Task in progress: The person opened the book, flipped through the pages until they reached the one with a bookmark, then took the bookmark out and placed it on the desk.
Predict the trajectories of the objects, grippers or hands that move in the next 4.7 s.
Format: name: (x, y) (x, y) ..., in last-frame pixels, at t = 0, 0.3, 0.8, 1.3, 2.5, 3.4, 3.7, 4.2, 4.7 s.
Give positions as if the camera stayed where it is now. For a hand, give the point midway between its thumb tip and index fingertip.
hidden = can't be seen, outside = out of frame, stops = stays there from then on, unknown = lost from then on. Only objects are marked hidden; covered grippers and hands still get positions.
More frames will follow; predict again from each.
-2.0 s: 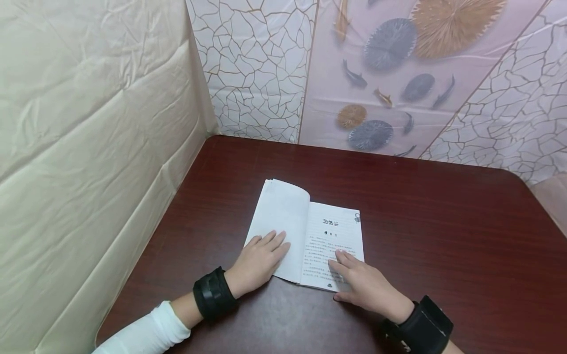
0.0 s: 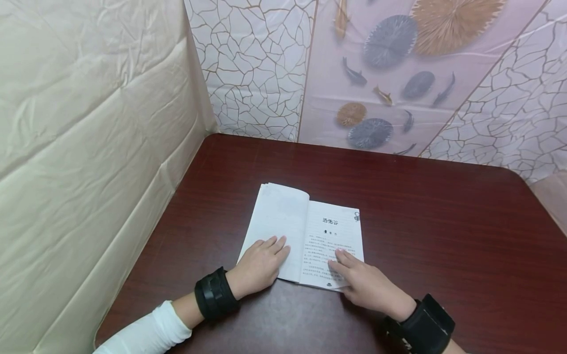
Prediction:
left hand: (291, 252) (291, 253) (291, 252) (291, 252) (293, 254) (300, 258) (302, 261) (303, 261) (307, 265)
right hand: (340, 272) (340, 271) (339, 270) (340, 270) (344, 273) (345, 267) (345, 265) (344, 260) (335, 254)

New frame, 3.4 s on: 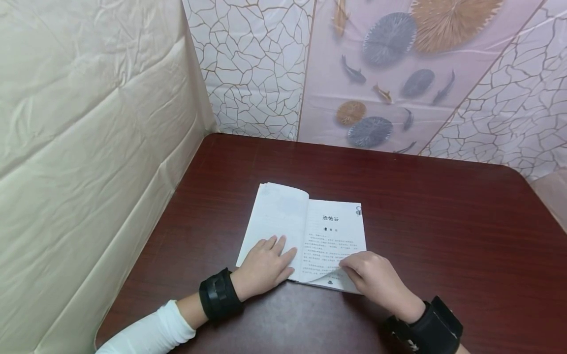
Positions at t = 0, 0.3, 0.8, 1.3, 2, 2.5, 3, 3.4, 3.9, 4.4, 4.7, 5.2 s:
left hand: (300, 257) (302, 259) (303, 260) (306, 264) (302, 251) (288, 229) (279, 227) (272, 235) (279, 228) (289, 237) (292, 242) (292, 246)
right hand: (345, 265) (345, 263) (343, 258) (334, 253) (315, 251) (319, 263) (324, 271) (327, 275) unknown

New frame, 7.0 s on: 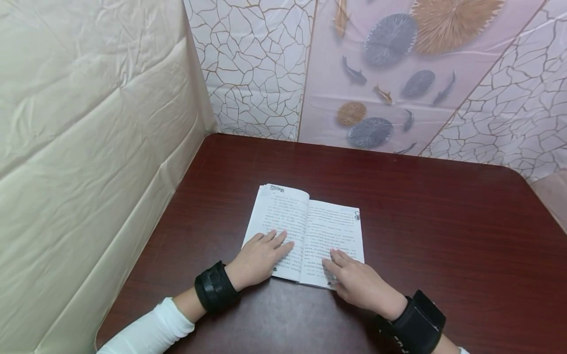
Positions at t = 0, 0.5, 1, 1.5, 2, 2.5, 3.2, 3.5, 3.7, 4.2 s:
right hand: (334, 272) (337, 269) (338, 268) (340, 270) (341, 270) (341, 270) (341, 267) (341, 265) stops

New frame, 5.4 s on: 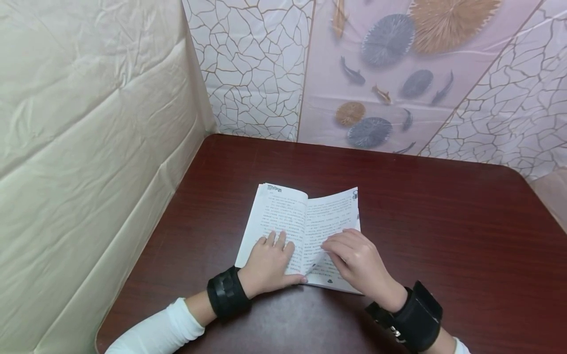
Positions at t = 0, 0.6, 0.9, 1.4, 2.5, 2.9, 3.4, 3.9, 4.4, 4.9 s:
left hand: (303, 261) (305, 263) (305, 261) (304, 257) (302, 249) (296, 247) (289, 252) (281, 247) (276, 249) (275, 239)
right hand: (329, 247) (321, 246) (317, 249) (314, 252) (305, 258) (306, 261) (307, 266) (310, 269) stops

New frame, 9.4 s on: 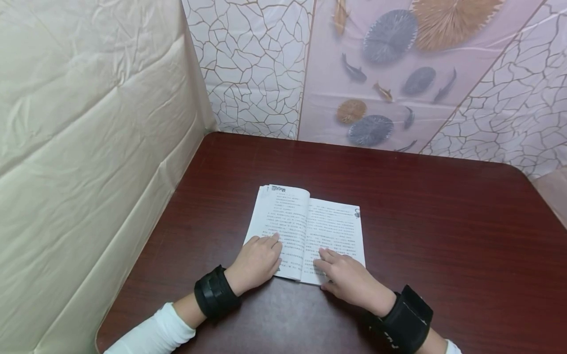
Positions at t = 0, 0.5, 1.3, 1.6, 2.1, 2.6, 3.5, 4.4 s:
right hand: (323, 273) (327, 268) (325, 268) (325, 267) (331, 269) (335, 266) (343, 269) (344, 264)

